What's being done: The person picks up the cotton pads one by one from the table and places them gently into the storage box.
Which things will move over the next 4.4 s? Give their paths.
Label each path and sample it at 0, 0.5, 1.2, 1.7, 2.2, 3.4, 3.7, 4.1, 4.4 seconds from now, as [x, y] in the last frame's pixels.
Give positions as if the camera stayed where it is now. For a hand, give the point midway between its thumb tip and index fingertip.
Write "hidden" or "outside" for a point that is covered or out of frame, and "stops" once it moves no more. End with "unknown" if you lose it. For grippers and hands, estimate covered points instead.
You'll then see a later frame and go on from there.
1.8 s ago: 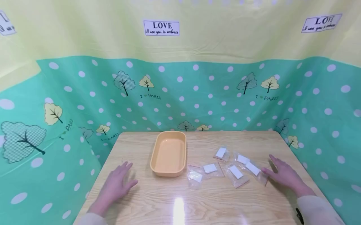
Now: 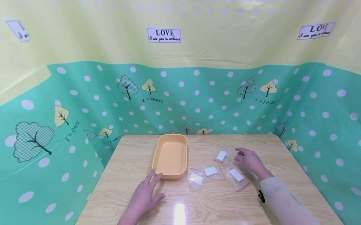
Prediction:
cotton pad in clear plastic bag: [239, 160] [231, 156] [184, 155] [170, 168] [169, 169] [172, 168] stops
right hand: [234, 154] [226, 149] [177, 152] [161, 166] [163, 165] [223, 152] [226, 156] [222, 161] [221, 161]

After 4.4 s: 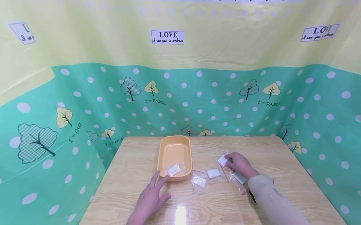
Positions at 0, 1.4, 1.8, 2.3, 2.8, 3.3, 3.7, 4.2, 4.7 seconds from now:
cotton pad in clear plastic bag: [223, 161] [222, 160] [223, 159] [226, 156] [230, 153] [228, 156] [225, 157] [221, 159] [214, 159]
right hand: [224, 163] [224, 161] [225, 159] [228, 155] [232, 153] [232, 156] [228, 157] [224, 159] [218, 160]

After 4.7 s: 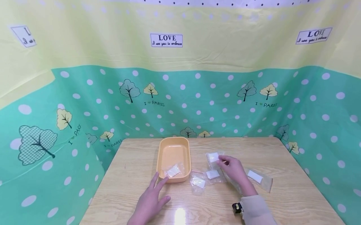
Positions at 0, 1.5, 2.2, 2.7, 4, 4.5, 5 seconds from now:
cotton pad in clear plastic bag: [213, 159] [192, 159] [180, 157] [173, 157] [171, 164] stops
right hand: [217, 160] [195, 159] [181, 158] [176, 159] [173, 167] stops

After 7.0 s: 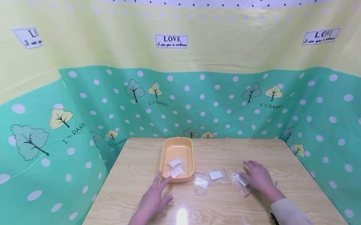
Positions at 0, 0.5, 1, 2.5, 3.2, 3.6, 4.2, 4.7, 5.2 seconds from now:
cotton pad in clear plastic bag: hidden hidden hidden [257, 180] [257, 183] [257, 181] [247, 173] [235, 167] [214, 163]
right hand: [241, 169] [244, 177] [245, 177] [254, 177] [255, 178] [255, 175] [246, 165] [234, 160] [213, 155]

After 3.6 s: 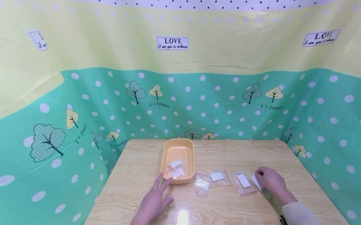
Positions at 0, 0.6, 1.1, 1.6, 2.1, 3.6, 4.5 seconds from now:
cotton pad in clear plastic bag: [258, 182] [248, 174] [236, 169] [215, 164] [198, 163] [182, 161] [177, 166]
right hand: [256, 176] [247, 166] [235, 161] [214, 156] [197, 156] [181, 156] [181, 156]

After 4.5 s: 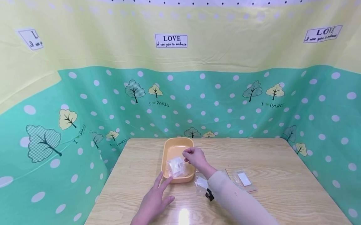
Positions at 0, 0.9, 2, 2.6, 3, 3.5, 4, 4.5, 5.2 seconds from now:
right hand: [181, 155] [217, 155] [234, 160] [238, 163] [240, 168] [240, 175] [239, 177] stops

